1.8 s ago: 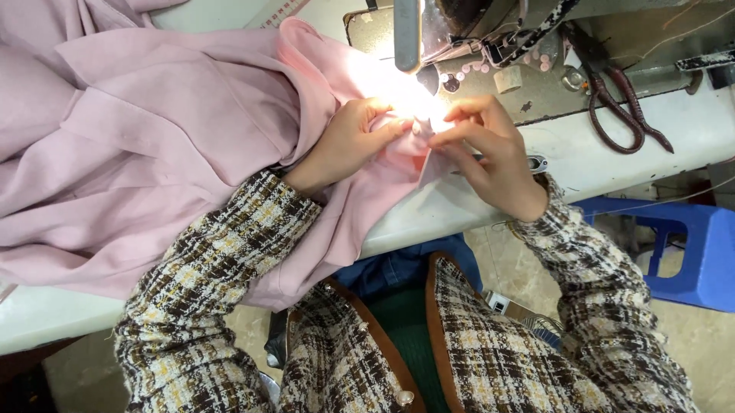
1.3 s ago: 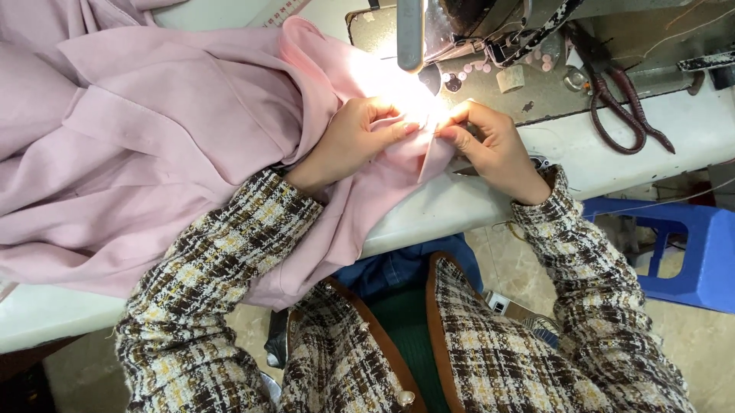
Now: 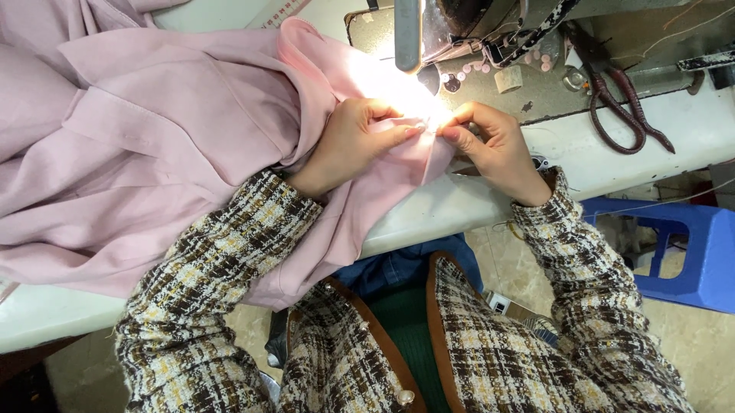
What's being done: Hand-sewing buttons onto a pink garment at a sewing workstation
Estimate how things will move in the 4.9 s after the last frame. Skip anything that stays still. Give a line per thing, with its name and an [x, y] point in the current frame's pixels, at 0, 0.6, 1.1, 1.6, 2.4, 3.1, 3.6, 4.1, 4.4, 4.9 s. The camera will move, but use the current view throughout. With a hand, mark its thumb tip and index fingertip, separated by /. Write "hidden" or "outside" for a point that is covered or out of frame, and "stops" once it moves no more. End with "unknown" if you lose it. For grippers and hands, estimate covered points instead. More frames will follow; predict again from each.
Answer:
pink garment: [195, 142] [171, 150] [175, 145] [177, 146] stops
left hand: [421, 134]/[417, 125] [351, 144]/[363, 142] [393, 140]/[382, 150] [391, 150]/[391, 152] [393, 135]/[401, 143] [405, 156]/[412, 155] [407, 158]/[414, 154] [408, 159]/[416, 156] [390, 125]/[403, 138] [392, 140]/[399, 150]
right hand: [441, 131]/[442, 134] [403, 186]/[399, 189] [441, 146]/[438, 146] [432, 143]/[428, 141] [431, 135]/[425, 138] [421, 145]/[411, 151] [425, 144]/[410, 146] [419, 150]/[409, 156] [435, 134]/[425, 137] [432, 135]/[422, 142]

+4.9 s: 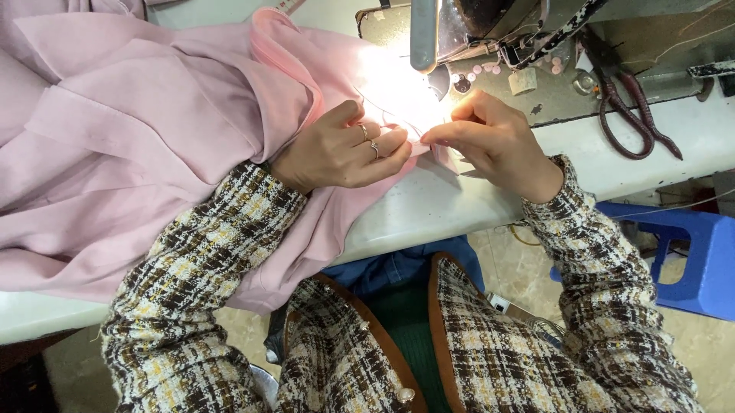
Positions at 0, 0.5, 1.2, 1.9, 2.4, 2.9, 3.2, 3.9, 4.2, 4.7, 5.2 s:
sewing needle with thread: hidden hidden hidden hidden [421, 125] [421, 125] [422, 118] [432, 111] [432, 106] hidden hidden
left hand: [398, 135]/[405, 145] [396, 130]/[410, 141] [411, 157]/[408, 155] [408, 160]/[414, 162] [406, 133]/[411, 140] [408, 129]/[407, 141] [399, 114]/[396, 140] [413, 160]/[408, 151] [406, 120]/[402, 122] [389, 109]/[393, 122] [394, 132]/[387, 131]
right hand: [438, 131]/[427, 138] [440, 130]/[427, 139] [430, 145]/[419, 149] [425, 151]/[419, 157] [421, 137]/[421, 143] [420, 135]/[424, 140] [420, 127]/[425, 136] [433, 107]/[432, 109] [434, 102]/[437, 106] [430, 113]/[440, 113] [425, 122]/[427, 125]

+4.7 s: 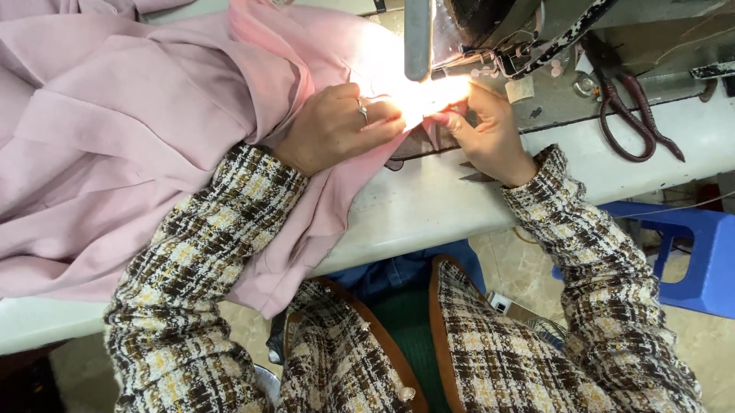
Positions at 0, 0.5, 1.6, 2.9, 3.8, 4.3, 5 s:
sewing needle with thread: hidden hidden hidden [412, 127] [431, 149] [437, 150] [447, 152]
left hand: [392, 110]/[395, 123] [396, 132]/[389, 131] [404, 136]/[414, 130] [408, 119]/[402, 127] [408, 114]/[400, 119] [402, 106]/[369, 118] [405, 106]/[362, 115]
right hand: [432, 114]/[441, 114] [427, 124]/[428, 126] [426, 120]/[417, 116] [414, 128]/[444, 124] [456, 161]/[447, 165] unknown

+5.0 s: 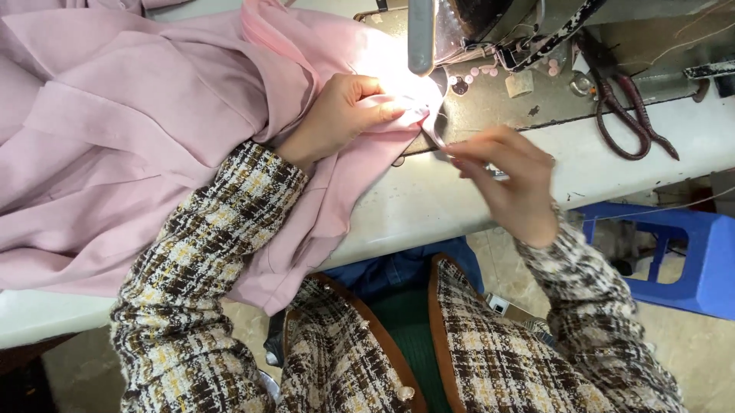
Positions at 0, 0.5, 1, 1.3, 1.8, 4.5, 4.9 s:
pink garment: [184, 133] [185, 133] [186, 133] [185, 133] [185, 133] [188, 138] [197, 141]
sewing needle with thread: [444, 153] [423, 127] [423, 127] [423, 127] [423, 123] hidden hidden
left hand: [403, 108]/[361, 116] [407, 107]/[366, 117] [408, 106]/[383, 123] [409, 109]/[393, 122] [407, 119]/[397, 121] [405, 104]/[406, 113] [402, 126]/[420, 130]
right hand: [459, 156]/[459, 145] [422, 133]/[451, 126] stops

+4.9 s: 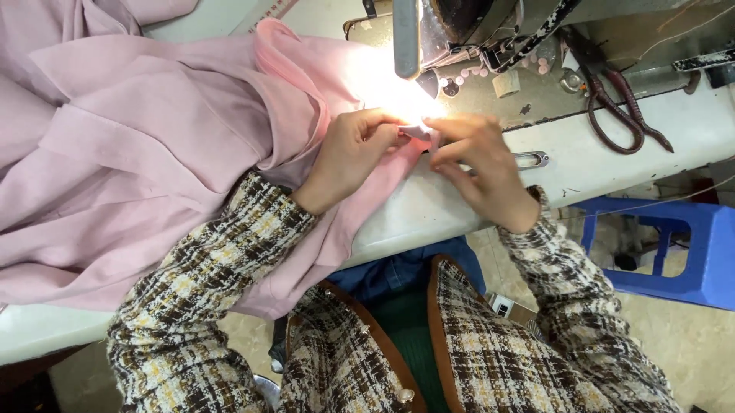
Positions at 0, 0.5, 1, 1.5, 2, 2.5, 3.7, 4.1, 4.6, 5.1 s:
sewing needle with thread: hidden [470, 124] [423, 137] [440, 144] [537, 127] [627, 112] [425, 142] [424, 144] [418, 142] [417, 141]
left hand: [395, 126]/[412, 129] [408, 141]/[405, 119] [416, 136]/[411, 114] [413, 124]/[420, 114] [316, 95]/[307, 64] [397, 133]/[400, 108] [408, 129]/[410, 109] stops
right hand: [431, 163]/[434, 160] [473, 136]/[476, 136] [427, 141]/[429, 133] [445, 145]/[450, 141] unknown

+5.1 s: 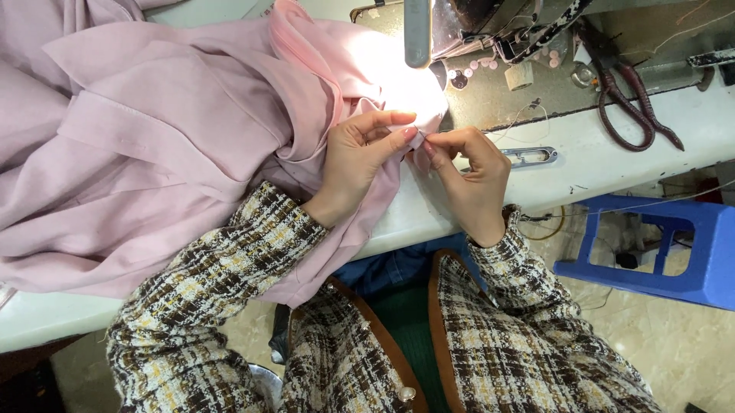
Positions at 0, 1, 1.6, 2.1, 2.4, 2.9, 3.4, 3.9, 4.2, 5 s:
sewing needle with thread: [423, 137] [449, 166] [436, 141] [436, 138] [446, 133] [618, 100] [447, 127] [555, 105] [610, 101] [511, 149]
right hand: [426, 142]/[428, 137] [469, 163]/[470, 161] [438, 147]/[461, 131] [436, 148]/[458, 124] [459, 134]/[459, 129] outside [446, 142]/[447, 123] [594, 96]/[594, 106] [671, 97]/[673, 102] [535, 129]/[528, 130]

